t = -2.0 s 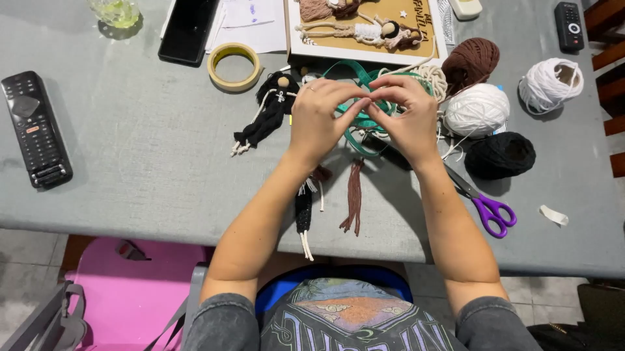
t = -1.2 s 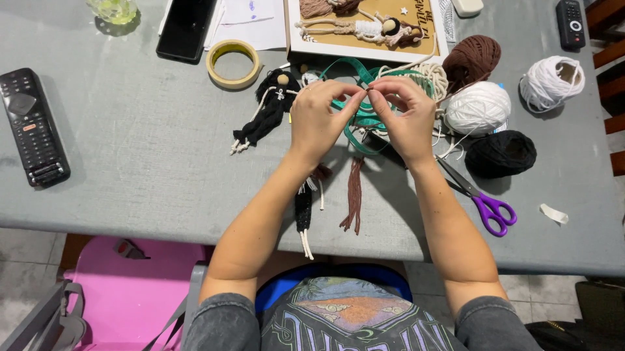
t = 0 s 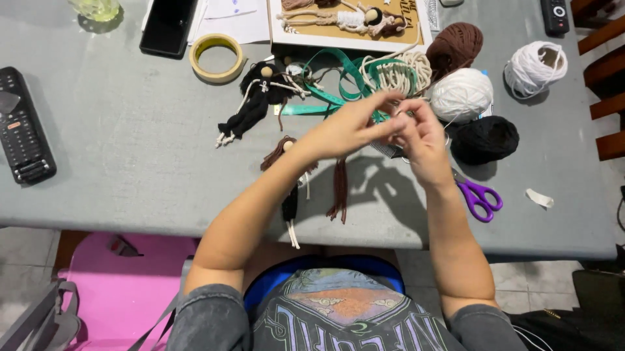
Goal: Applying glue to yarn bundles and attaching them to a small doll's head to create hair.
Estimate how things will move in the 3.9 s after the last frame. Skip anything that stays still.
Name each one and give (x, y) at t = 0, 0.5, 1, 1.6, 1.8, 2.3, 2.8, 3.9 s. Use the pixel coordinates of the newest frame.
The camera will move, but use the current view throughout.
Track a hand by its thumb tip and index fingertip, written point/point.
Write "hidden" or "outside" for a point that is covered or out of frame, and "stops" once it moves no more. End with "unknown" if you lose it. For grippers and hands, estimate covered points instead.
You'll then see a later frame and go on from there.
thin brown thread: (400, 112) (364, 164) (349, 179) (350, 170) (355, 183) hidden hidden hidden
left hand: (406, 129)/(409, 100) (353, 166)/(353, 164) (338, 178)/(337, 177) (336, 169)/(333, 167) (337, 179)/(336, 177) (331, 223)/(327, 218) (334, 216)/(332, 213) (339, 176)/(341, 171)
right hand: (402, 117)/(399, 110) (391, 152)/(378, 135) (359, 183)/(358, 179) (357, 174)/(356, 169) (366, 168)/(363, 163) (347, 182)/(346, 170) (356, 179)/(360, 168) (351, 168)/(363, 164)

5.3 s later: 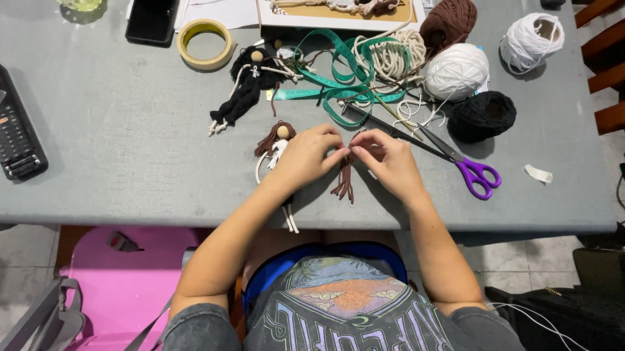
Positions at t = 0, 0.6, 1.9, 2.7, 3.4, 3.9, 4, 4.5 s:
left hand: (347, 151)/(339, 153) (355, 158)/(352, 154) (337, 146)/(336, 150) (350, 153)/(350, 152) (350, 152)/(346, 150) (346, 147)/(343, 151) (348, 146)/(344, 151) (352, 152)/(350, 150)
right hand: (354, 149)/(352, 141) (353, 146)/(351, 141) (361, 161)/(356, 157) (359, 151)/(358, 144) (354, 157)/(357, 144) (355, 155)/(349, 148) (355, 155)/(349, 149) (358, 154)/(356, 149)

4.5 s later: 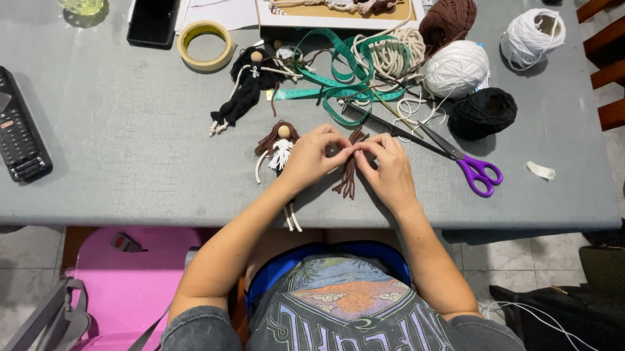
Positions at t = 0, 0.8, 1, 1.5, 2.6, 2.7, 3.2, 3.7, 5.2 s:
thin brown thread: (353, 149) (353, 151) (353, 152) (347, 155) (352, 166) (353, 166) (355, 159) (350, 152) (350, 158)
left hand: (351, 151)/(350, 149) (353, 153)/(352, 152) (349, 154)/(348, 151) (330, 147)/(328, 150) (346, 165)/(340, 166) (346, 167)/(341, 167) (353, 166)/(352, 165) (347, 150)/(352, 154) (347, 154)/(341, 154)
right hand: (358, 154)/(355, 149) (356, 153)/(358, 152) (354, 152)/(357, 150) (357, 152)/(356, 152) (359, 165)/(359, 161) (360, 165)/(360, 161) (355, 156)/(354, 152) (354, 159)/(351, 148) (354, 160)/(355, 154)

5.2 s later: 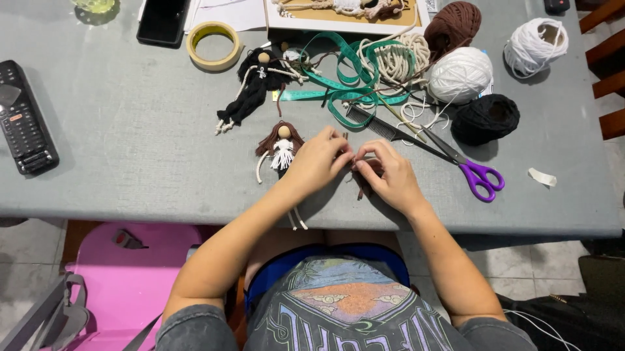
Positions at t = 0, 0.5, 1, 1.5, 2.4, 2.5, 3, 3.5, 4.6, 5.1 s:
thin brown thread: (353, 160) (357, 150) (353, 150) (356, 147) (356, 153) (356, 153) (358, 153) (359, 153) (359, 153) hidden
brown yarn bundle: (361, 171) (359, 174) (363, 175) (365, 173) (360, 172) (361, 172) (360, 167) (363, 166) (363, 161) (360, 156)
left hand: (351, 156)/(345, 156) (356, 160)/(358, 159) (350, 159)/(349, 162) (350, 155)/(348, 155) (351, 152)/(352, 153) (350, 153)/(351, 153) (350, 151)/(349, 151) (351, 152)/(350, 150) (345, 158)/(340, 157) (349, 143)/(346, 140)
right hand: (357, 162)/(359, 157) (364, 146)/(365, 143) (356, 160)/(366, 149) (358, 156)/(359, 153) (361, 157)/(362, 157) (361, 157)/(361, 157) (365, 146)/(371, 144) (361, 154)/(370, 151) (376, 143)/(373, 141) (360, 161)/(366, 157)

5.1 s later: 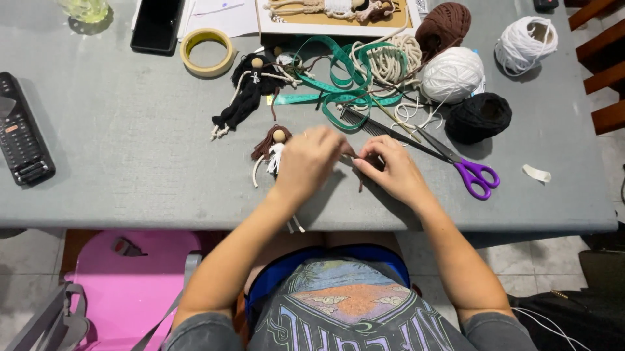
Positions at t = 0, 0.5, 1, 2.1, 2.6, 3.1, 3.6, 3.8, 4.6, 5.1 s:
brown yarn bundle: (355, 158) (352, 162) (346, 176) (356, 173) stops
black tail comb: (378, 127) (378, 127) (378, 127) (432, 150) (379, 180) (387, 167) (383, 165) (363, 183) (374, 175) (389, 163)
left hand: (344, 146)/(341, 142) (347, 168)/(351, 167) (333, 179)/(338, 177) (335, 180)/(341, 187) (343, 185)/(345, 182) (344, 186)/(345, 182) (345, 185)/(347, 180) (344, 185)/(346, 180) (351, 190)/(351, 185) (350, 194)/(350, 186)
right hand: (356, 163)/(362, 158) (347, 182)/(357, 159) (350, 179)/(349, 168) (446, 182)/(442, 154) (394, 193)/(395, 186) (405, 184)/(404, 175) (398, 179)/(398, 171) (386, 188)/(385, 181) (392, 192)/(391, 184) (403, 175)/(403, 169)

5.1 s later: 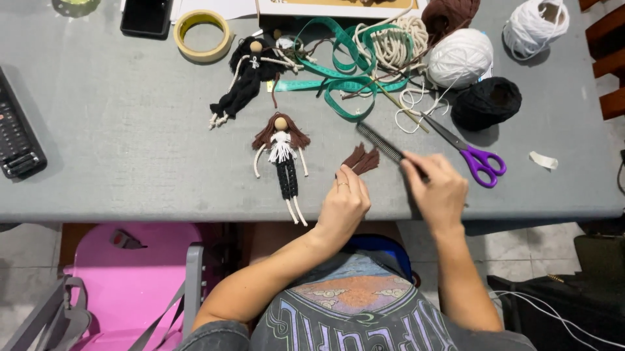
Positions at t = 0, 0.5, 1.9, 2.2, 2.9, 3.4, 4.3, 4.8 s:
brown yarn bundle: (359, 161) (356, 160) (354, 162) (356, 162) (359, 164) (345, 158) stops
black tail comb: (392, 150) (365, 167) (377, 158) (380, 157) (397, 156) (356, 164) (372, 158) (359, 173)
left hand: (351, 182)/(351, 174) (347, 181)/(346, 178) (337, 173)/(343, 174) (338, 169)/(343, 168) (342, 171)/(343, 172) (328, 165)/(330, 168) (335, 174)/(333, 170) (336, 175)/(334, 170)
right hand: (405, 163)/(405, 156) (379, 178)/(376, 171) (390, 168)/(389, 160) (392, 168)/(391, 159) (410, 169)/(409, 159) (372, 177)/(363, 164) (385, 172)/(378, 161) (376, 188)/(363, 176)

